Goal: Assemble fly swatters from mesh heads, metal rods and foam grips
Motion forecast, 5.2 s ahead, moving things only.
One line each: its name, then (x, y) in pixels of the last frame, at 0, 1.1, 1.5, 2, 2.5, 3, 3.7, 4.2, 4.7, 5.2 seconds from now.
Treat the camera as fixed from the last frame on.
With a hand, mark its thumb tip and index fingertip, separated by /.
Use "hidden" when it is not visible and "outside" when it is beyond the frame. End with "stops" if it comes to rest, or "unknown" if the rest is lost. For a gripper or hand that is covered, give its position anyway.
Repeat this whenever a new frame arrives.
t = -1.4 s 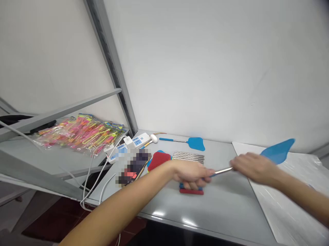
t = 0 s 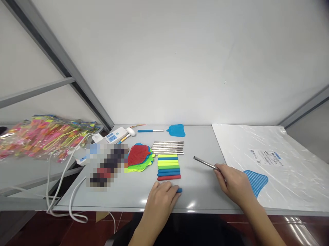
blue foam grip: (174, 191) (169, 175) (169, 176) (169, 180) (166, 181) stops
metal rod: (216, 168) (203, 159) (205, 158) (241, 182) (232, 187) (218, 188) (196, 193) (212, 144) (211, 166) (198, 159)
blue mesh swatter head: (254, 182) (247, 175) (250, 168) (194, 159) (194, 163) (175, 183) (162, 187) (125, 184) (142, 152) (145, 154)
left hand: (176, 191)/(179, 190) (168, 175)/(172, 177) (168, 176)/(171, 175) (172, 181)/(172, 173) (170, 186)/(165, 166) (167, 173)/(166, 164) (142, 177)/(145, 178) (99, 173)/(107, 172) (127, 145)/(127, 141) (132, 150)/(136, 147)
right hand: (217, 171)/(216, 169) (206, 163)/(205, 163) (209, 162)/(208, 161) (236, 165)/(213, 164) (221, 171)/(214, 173) (205, 174)/(200, 184) (173, 194)/(178, 195) (214, 151)/(214, 149) (198, 164)/(196, 158) (190, 160)/(189, 158)

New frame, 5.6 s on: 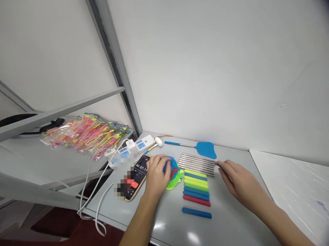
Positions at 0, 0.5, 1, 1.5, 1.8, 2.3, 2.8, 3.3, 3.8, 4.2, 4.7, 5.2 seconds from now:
metal rod: (239, 179) (215, 149) (203, 150) (206, 154) (208, 155) (208, 155) (199, 153) stops
blue foam grip: (172, 143) (172, 143) (172, 143) (172, 143) (172, 143) (172, 143) (172, 143) (172, 143) (172, 143) (172, 144) (196, 145) (199, 149)
metal rod: (188, 146) (188, 146) (188, 146) (188, 146) (188, 146) (188, 146) (188, 146) (188, 146) (188, 146) (187, 146) (217, 151) (216, 154)
blue mesh swatter head: (206, 150) (206, 150) (206, 150) (206, 150) (206, 150) (206, 150) (206, 150) (206, 150) (206, 150) (209, 148) (249, 162) (244, 158)
left hand: (168, 163)/(172, 161) (197, 151)/(196, 151) (191, 147)/(191, 149) (196, 153)/(196, 150) (207, 161)/(203, 153) (211, 165)/(200, 152) (213, 166)/(200, 152) (212, 165)/(202, 151) (210, 165)/(201, 153) (218, 199)/(208, 176) (214, 217)/(209, 187) (218, 214)/(212, 180)
right hand: (222, 172)/(216, 165) (228, 147)/(223, 149) (217, 154)/(212, 153) (219, 156)/(213, 157) (222, 158)/(217, 159) (221, 159)/(217, 159) (217, 160)/(212, 159) (217, 160)/(212, 160) (207, 150)/(203, 151) (186, 148)/(186, 143) (217, 152)/(215, 153) (217, 153)/(215, 154)

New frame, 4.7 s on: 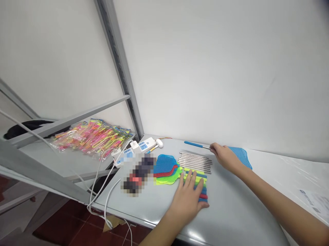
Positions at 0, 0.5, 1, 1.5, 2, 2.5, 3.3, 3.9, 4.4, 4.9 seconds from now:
blue foam grip: (193, 144) (196, 148) (195, 147) (205, 148) (204, 207) outside (187, 216) (201, 193) (201, 192) (199, 193)
metal rod: (212, 149) (212, 152) (210, 149) (223, 155) (229, 213) outside (310, 213) (257, 237) (263, 228) (321, 242)
blue mesh swatter head: (240, 157) (237, 155) (234, 152) (254, 165) (282, 227) outside outside outside (320, 227) (236, 185)
left hand: (210, 205)/(205, 179) (213, 202)/(208, 174) (214, 195)/(207, 172) (212, 202)/(208, 185) (204, 213)/(201, 200) outside (197, 225)/(191, 234) (205, 197)/(208, 198) (202, 194)/(204, 187) (197, 199)/(196, 187)
right hand: (211, 149)/(210, 150) (212, 151)/(211, 153) (211, 148)/(210, 151) (225, 155)/(222, 156) (232, 217)/(227, 212) outside (309, 225)/(304, 224) (256, 237)/(254, 234) (257, 219)/(257, 222) (321, 228)/(281, 204)

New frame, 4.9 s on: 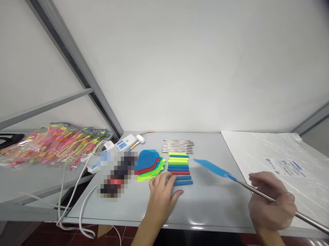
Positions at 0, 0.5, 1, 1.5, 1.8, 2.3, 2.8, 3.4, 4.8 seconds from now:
metal rod: (278, 203) (235, 198) (216, 194) (210, 189) (235, 167) (212, 166) (200, 135) (175, 137) (179, 139)
blue mesh swatter head: (213, 168) (186, 193) (163, 190) (159, 191) (121, 176) (150, 161) (146, 161) stops
left hand: (180, 189)/(178, 178) (179, 184)/(180, 179) (156, 180)/(156, 175) (151, 176)/(153, 179) (110, 166)/(115, 165) (139, 156)/(139, 150) (156, 140)/(159, 138) (175, 146)/(174, 142) (170, 137)/(168, 135)
right hand: (278, 192)/(248, 178) (220, 184)/(214, 194) (196, 202)/(193, 193) (187, 193)/(183, 195) (214, 168)/(207, 164) (195, 168)/(190, 164) (206, 128)/(207, 131) (184, 133)/(185, 135) (192, 134)/(188, 132)

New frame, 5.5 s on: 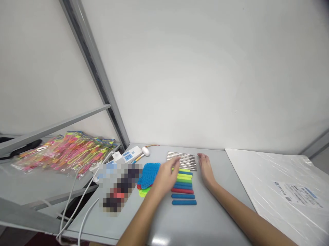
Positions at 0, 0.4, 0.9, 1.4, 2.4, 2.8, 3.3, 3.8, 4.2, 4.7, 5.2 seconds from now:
metal rod: (181, 153) (181, 153) (181, 153) (181, 153) (181, 153) (181, 153) (181, 153) (181, 153) (181, 153) (181, 153) (208, 140)
left hand: (179, 163)/(181, 158) (182, 207)/(184, 189) (176, 204)/(171, 197) (174, 202)/(172, 193) (175, 200)/(172, 190) (177, 202)/(173, 186) (174, 208)/(172, 194) (172, 204)/(173, 201) (172, 204)/(175, 201) (173, 204)/(174, 199) (172, 205)/(175, 204)
right hand: (203, 156)/(199, 154) (198, 184)/(197, 177) (194, 205)/(197, 188) (189, 203)/(196, 186) (194, 202)/(196, 186) (194, 206)/(197, 188) (194, 211)/(198, 190) (205, 208)/(201, 191) (196, 153)/(195, 155) (194, 153)/(194, 155) (224, 134)/(222, 136)

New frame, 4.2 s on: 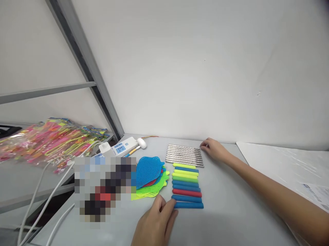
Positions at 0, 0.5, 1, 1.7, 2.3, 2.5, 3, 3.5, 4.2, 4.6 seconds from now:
blue foam grip: (188, 205) (189, 205) (189, 203) (203, 154) (239, 198) (237, 208) (234, 202) (226, 199) (229, 204) (223, 205)
metal rod: (185, 146) (184, 146) (224, 128) (259, 179) (270, 201) (252, 196) (267, 186) (253, 182) (250, 186) (239, 187)
left hand: (173, 210)/(176, 205) (173, 210)/(175, 203) (173, 212)/(176, 211) (190, 139)/(193, 146) (227, 188)/(230, 210) (247, 214)/(243, 206) (239, 202)/(238, 211) unknown
right hand: (203, 145)/(201, 148) (200, 145)/(200, 148) (247, 120)/(243, 122) (246, 178)/(246, 180) (241, 193)/(262, 203) (240, 194)/(248, 193) (297, 159)/(287, 164) (270, 154)/(271, 160) (257, 157)/(259, 164) (240, 165)/(240, 173)

